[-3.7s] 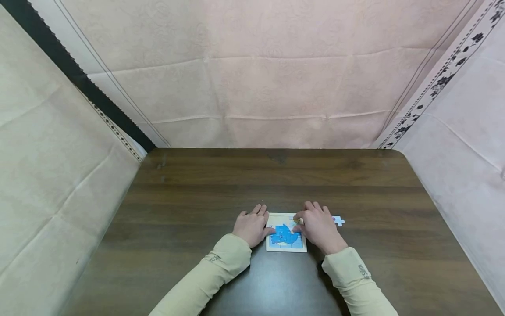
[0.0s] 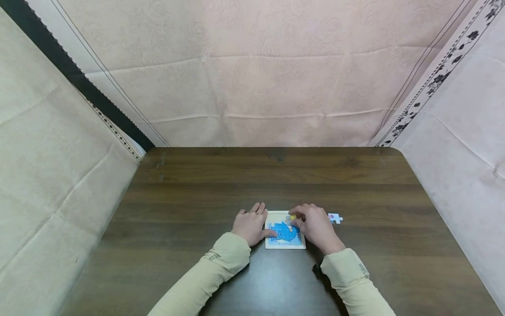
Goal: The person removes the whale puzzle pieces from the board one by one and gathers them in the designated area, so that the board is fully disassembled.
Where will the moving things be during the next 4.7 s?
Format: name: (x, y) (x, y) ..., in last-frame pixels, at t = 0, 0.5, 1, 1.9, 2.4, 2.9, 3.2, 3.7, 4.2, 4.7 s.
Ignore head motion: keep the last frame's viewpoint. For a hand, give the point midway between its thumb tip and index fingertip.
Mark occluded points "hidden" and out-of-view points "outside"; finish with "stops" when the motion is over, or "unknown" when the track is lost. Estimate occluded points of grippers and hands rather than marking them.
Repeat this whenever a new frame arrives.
puzzle corner piece with yellow sun: (293, 218) (310, 210) (352, 212) (350, 217) stops
right hand: (288, 220) (309, 207) (353, 211) (351, 217) (350, 217) (351, 216) (351, 216) (351, 216) (314, 215) (273, 224)

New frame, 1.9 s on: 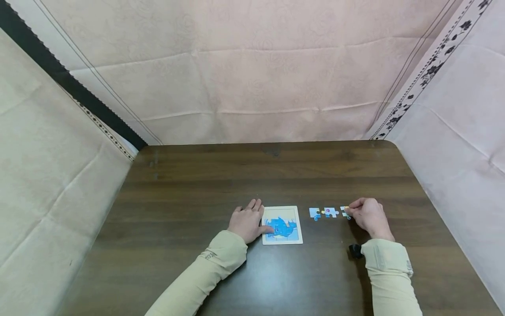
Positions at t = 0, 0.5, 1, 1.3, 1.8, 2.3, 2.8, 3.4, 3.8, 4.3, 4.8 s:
right hand: (347, 212) (346, 211) (347, 210) (347, 210) (347, 210) (310, 211) (270, 220) (270, 224) (270, 225) (270, 223) (271, 221)

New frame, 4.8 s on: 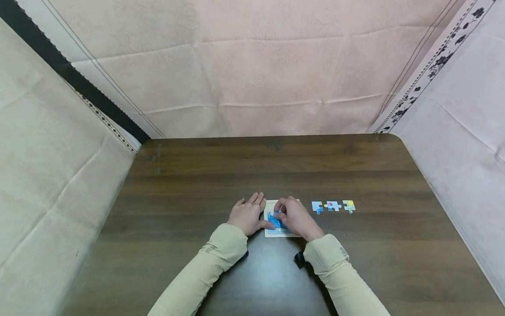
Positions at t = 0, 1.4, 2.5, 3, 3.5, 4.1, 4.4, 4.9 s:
blue whale-head puzzle piece: (274, 217) (277, 213) (321, 221) stops
right hand: (273, 215) (276, 209) (322, 219) stops

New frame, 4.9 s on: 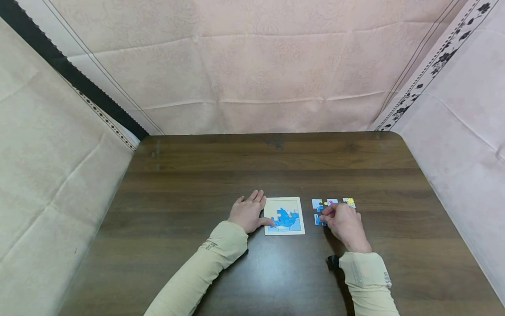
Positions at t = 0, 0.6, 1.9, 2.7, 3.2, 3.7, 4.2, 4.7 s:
right hand: (320, 219) (315, 211) (282, 213) stops

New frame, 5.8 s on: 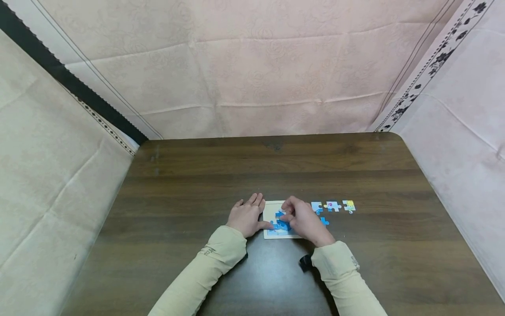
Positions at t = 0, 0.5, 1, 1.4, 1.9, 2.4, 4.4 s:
blue whale-body puzzle piece: (282, 216) (286, 214) (335, 215) (337, 222) stops
right hand: (280, 214) (286, 212) (336, 214) (337, 220) (338, 222) (338, 222) (291, 220)

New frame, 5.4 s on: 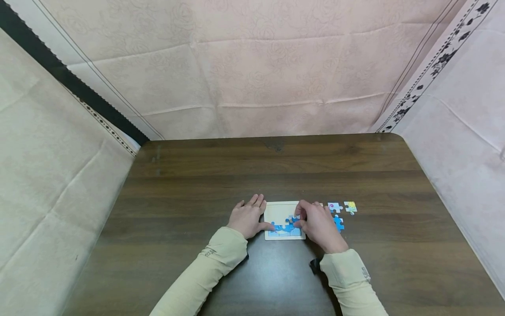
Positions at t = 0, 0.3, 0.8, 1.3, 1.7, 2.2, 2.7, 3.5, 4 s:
light blue whale-tail puzzle piece: (294, 219) (293, 218) (294, 217) (307, 214) (346, 212) (357, 224) stops
right hand: (293, 221) (293, 219) (296, 216) (309, 213) (347, 211) (360, 223) (362, 225) (360, 224) (358, 225)

